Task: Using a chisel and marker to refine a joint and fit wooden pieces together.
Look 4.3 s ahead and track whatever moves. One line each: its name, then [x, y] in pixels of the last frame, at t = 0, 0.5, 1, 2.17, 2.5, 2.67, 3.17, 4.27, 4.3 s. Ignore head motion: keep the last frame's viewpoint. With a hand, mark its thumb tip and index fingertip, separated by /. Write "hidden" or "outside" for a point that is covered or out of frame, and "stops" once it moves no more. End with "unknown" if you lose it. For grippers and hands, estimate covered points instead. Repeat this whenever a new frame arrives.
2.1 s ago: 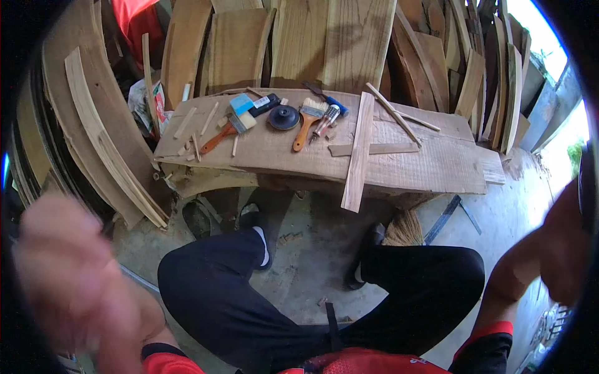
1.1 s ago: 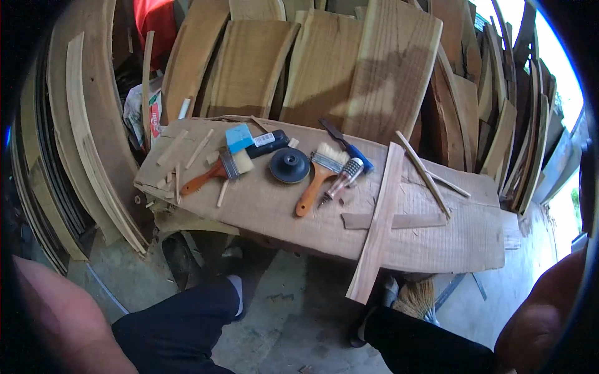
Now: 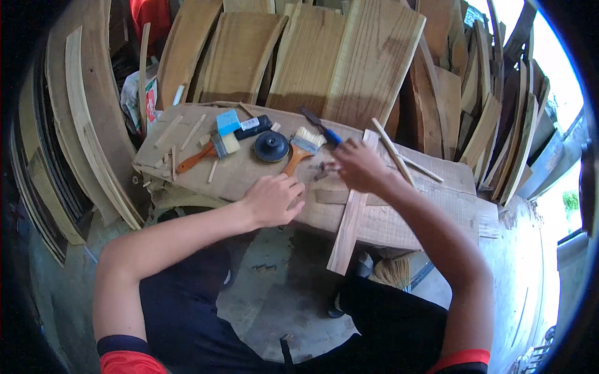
white and black dotted-grip marking tool: [327, 168] [377, 168] [404, 170] [398, 165] [409, 181] stops
left hand: [303, 206]/[297, 194] [259, 276]/[265, 263] [263, 272]/[262, 264] [284, 265]/[283, 257] [262, 269]/[260, 265] [266, 269]/[262, 265] [265, 263]/[260, 258] [292, 191]/[296, 173] [292, 193]/[297, 175]
right hand: [344, 170]/[342, 162] [380, 177]/[389, 168] [401, 176]/[413, 170] [388, 165]/[395, 151] [345, 193]/[353, 172] [329, 222]/[332, 197] [322, 224]/[322, 201] [342, 229]/[354, 198] [345, 228]/[355, 199]

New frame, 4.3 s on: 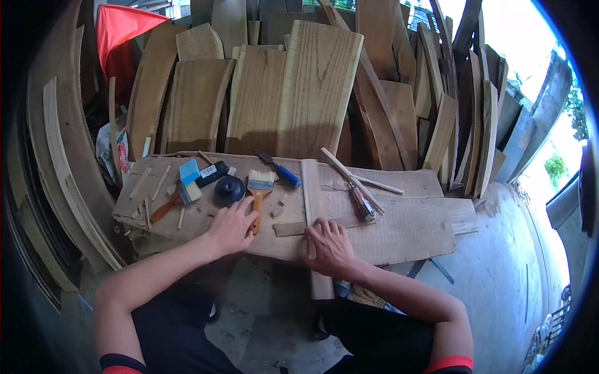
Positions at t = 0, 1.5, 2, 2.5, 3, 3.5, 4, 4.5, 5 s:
wide pale wooden slat: [316, 227] [284, 243] [270, 247] [258, 245] [264, 248] [276, 242] [279, 248] stops
left hand: [251, 231]/[253, 214] [241, 241]/[243, 228] [226, 242]/[230, 233] [209, 244]/[215, 234] [218, 245]/[223, 236] [200, 236]/[203, 228] [205, 258]/[206, 233] [206, 253]/[206, 236] [214, 252]/[211, 237]
right hand: [307, 256]/[312, 228] [338, 256]/[324, 231] [308, 258]/[308, 236] [307, 256]/[303, 233] [318, 261]/[316, 237] [343, 258]/[340, 231] [356, 258]/[355, 242] [367, 221]/[367, 209] [341, 233]/[332, 218]

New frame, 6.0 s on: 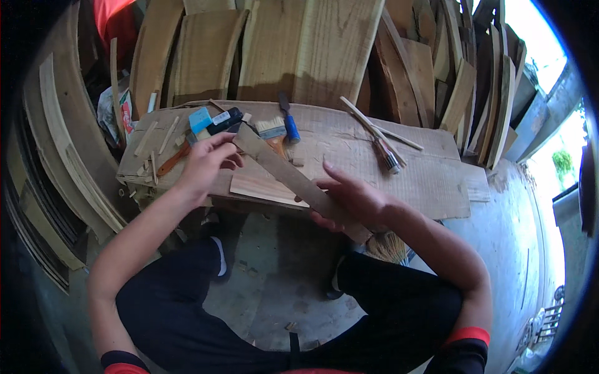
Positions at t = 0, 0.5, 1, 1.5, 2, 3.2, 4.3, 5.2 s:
thin brown wooden strip: [299, 184] [293, 199] [291, 197] [342, 163] [319, 181] [296, 180] [345, 188] [345, 188]
blue-handled chisel: [288, 117] [288, 117] [288, 117] [288, 117] [288, 117] [288, 117] [290, 117] [372, 165]
left hand: [237, 148]/[245, 141] [248, 156]/[253, 158] [255, 165]/[257, 162] [271, 239]/[271, 229] [279, 209]/[283, 208] [242, 172]/[245, 174] [281, 218]/[285, 191] [285, 191]/[282, 173]
right hand: [327, 160]/[301, 202] [315, 222]/[318, 245] [309, 246]/[323, 250] [326, 200]/[342, 214] [322, 228]/[341, 234] [338, 202]/[340, 190] [289, 130]/[297, 116] [362, 163]/[365, 160]

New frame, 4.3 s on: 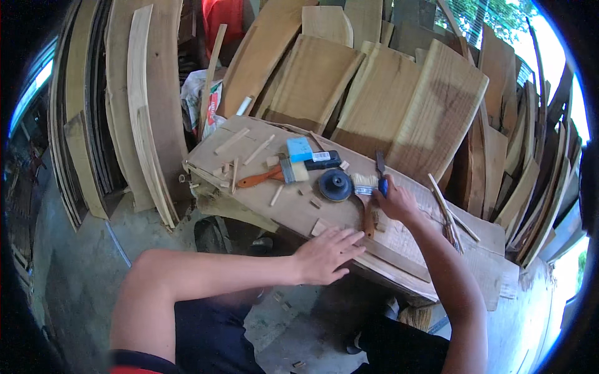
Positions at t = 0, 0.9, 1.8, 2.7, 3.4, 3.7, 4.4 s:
white and black dotted-grip marking tool: [452, 235] [452, 235] [452, 235] [452, 235] [473, 228] [437, 244] [412, 244]
blue-handled chisel: [382, 178] [443, 247] [446, 269] [403, 203] stops
left hand: [348, 270]/[361, 247] [358, 246]/[362, 229] [386, 252]/[390, 236] [381, 251]/[384, 237] [379, 272]/[386, 252] [373, 287]/[386, 255] [363, 289]/[383, 253]
right hand: [377, 189]/[386, 177] [434, 241]/[435, 238] [430, 267]/[436, 256] [415, 210]/[416, 197] [465, 228]/[459, 222] [427, 240]/[422, 234] [392, 240]/[391, 234]

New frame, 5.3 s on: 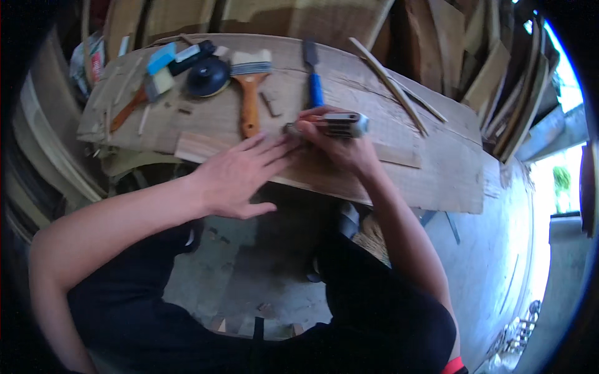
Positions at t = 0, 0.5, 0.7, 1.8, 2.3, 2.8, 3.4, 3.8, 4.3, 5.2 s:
white and black dotted-grip marking tool: [335, 124] [331, 128] [331, 128] [355, 119] [352, 121] [361, 138] stops
wide pale wooden slat: [271, 165] [271, 165] [271, 165] [235, 151] [223, 135] [225, 130] [221, 128] [218, 127] [223, 127] [212, 126]
thin brown wooden strip: [356, 148] [356, 148] [356, 148] [356, 148] [371, 157] [373, 169] [369, 169] [369, 169] [369, 169] [365, 166]
wide paintbrush with orange wooden handle: [250, 84] [250, 84] [250, 84] [246, 78] [244, 72] stops
left hand: [274, 206]/[297, 150] [269, 202]/[293, 151] [268, 201]/[292, 152] [215, 159]/[228, 132] [170, 123]/[183, 98] [257, 191]/[282, 160] [249, 180]/[270, 152] [252, 179]/[271, 151] [271, 197]/[294, 158] [282, 190]/[297, 146]
right hand: [302, 127]/[303, 118] [297, 133]/[297, 121] [301, 128]/[302, 122] [319, 113]/[315, 111] [319, 113]/[316, 109] [330, 124]/[328, 121] [328, 128]/[326, 123] [327, 129]/[325, 123] [326, 128]/[324, 122] [324, 129]/[321, 126]

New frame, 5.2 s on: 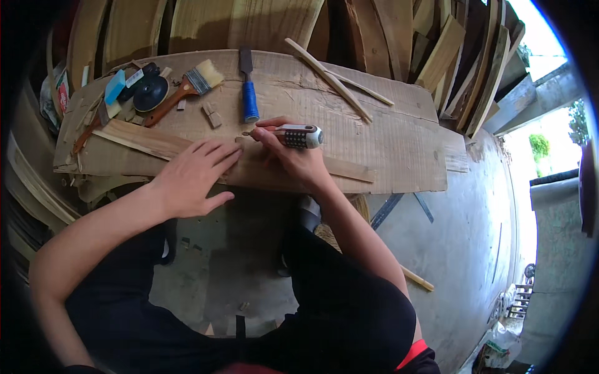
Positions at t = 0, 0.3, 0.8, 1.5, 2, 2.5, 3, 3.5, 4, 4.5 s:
white and black dotted-grip marking tool: [292, 136] [289, 123] [283, 127] [285, 129] [286, 131] [289, 129] [288, 128] [289, 127] [288, 121] [289, 122]
right hand: [258, 132]/[259, 130] [256, 125]/[256, 122] [248, 132]/[250, 121] [250, 135]/[255, 129] stops

